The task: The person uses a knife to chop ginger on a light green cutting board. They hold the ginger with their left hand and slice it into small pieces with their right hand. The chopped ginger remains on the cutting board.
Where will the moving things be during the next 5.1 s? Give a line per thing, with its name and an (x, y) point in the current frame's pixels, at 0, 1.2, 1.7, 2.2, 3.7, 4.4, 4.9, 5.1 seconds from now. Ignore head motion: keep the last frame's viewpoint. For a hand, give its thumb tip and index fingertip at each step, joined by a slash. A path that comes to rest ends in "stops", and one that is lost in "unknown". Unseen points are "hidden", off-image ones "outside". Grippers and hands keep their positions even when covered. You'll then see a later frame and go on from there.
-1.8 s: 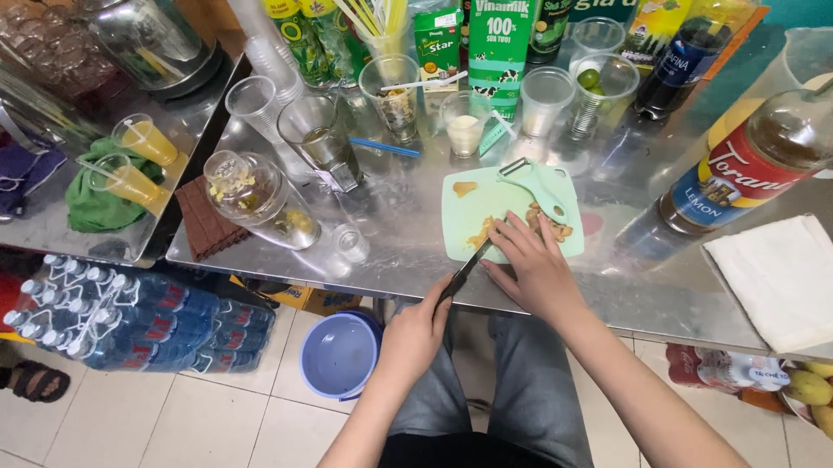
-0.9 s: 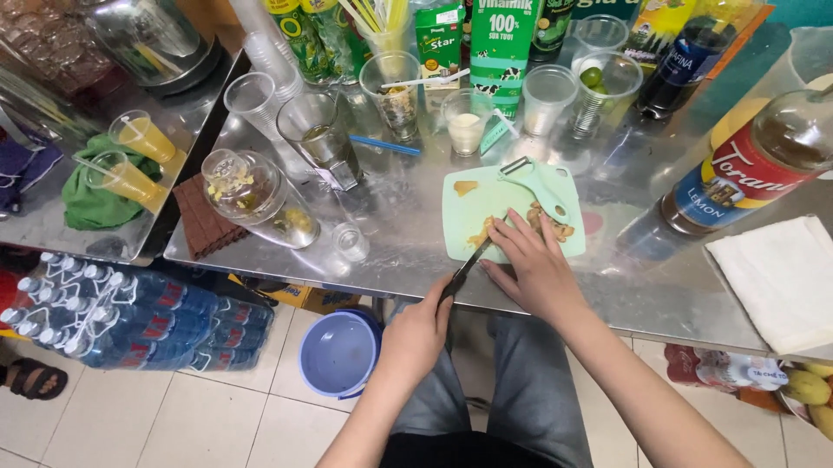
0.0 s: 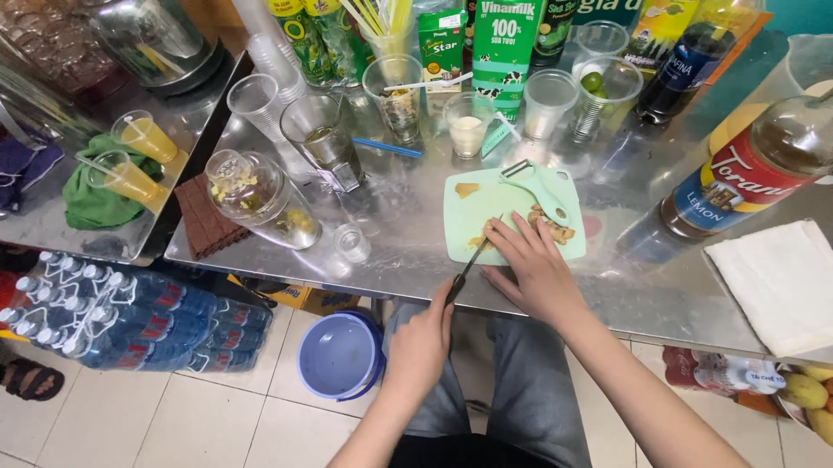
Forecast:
left hand: (451, 310)/(450, 281) (466, 318)/(456, 289) (446, 305)/(451, 290) (457, 307)/(462, 293) (453, 304)/(458, 291) (456, 315)/(460, 283) (458, 319)/(463, 284) (454, 329)/(459, 294)

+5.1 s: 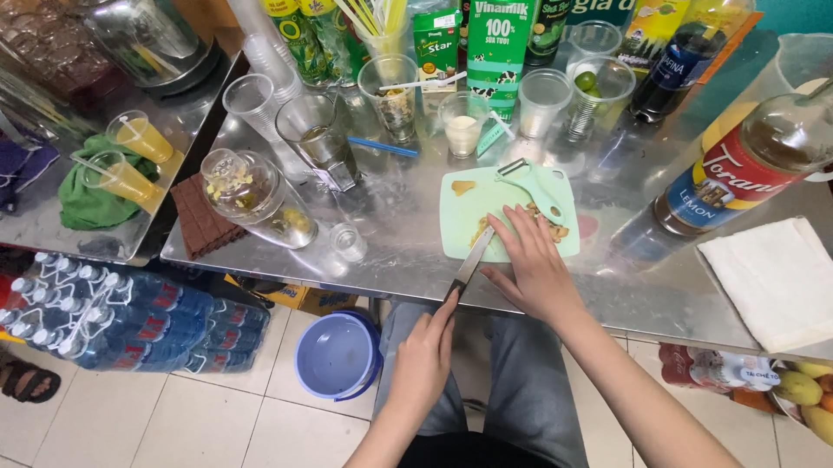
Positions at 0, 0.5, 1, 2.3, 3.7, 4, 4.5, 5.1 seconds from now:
black-handled knife: (462, 277) (467, 261) (462, 275) (449, 285) (469, 263) stops
left hand: (450, 327)/(455, 292) (447, 300)/(457, 285) (441, 317)/(449, 299) (440, 339)/(438, 306) (454, 303)/(455, 276) stops
right hand: (482, 270)/(490, 218) (482, 271)/(494, 218) (482, 271)/(491, 219) (481, 272)/(489, 220) (473, 282)/(477, 242) (486, 269)/(491, 220) (508, 258)/(492, 220) (510, 255)/(493, 221)

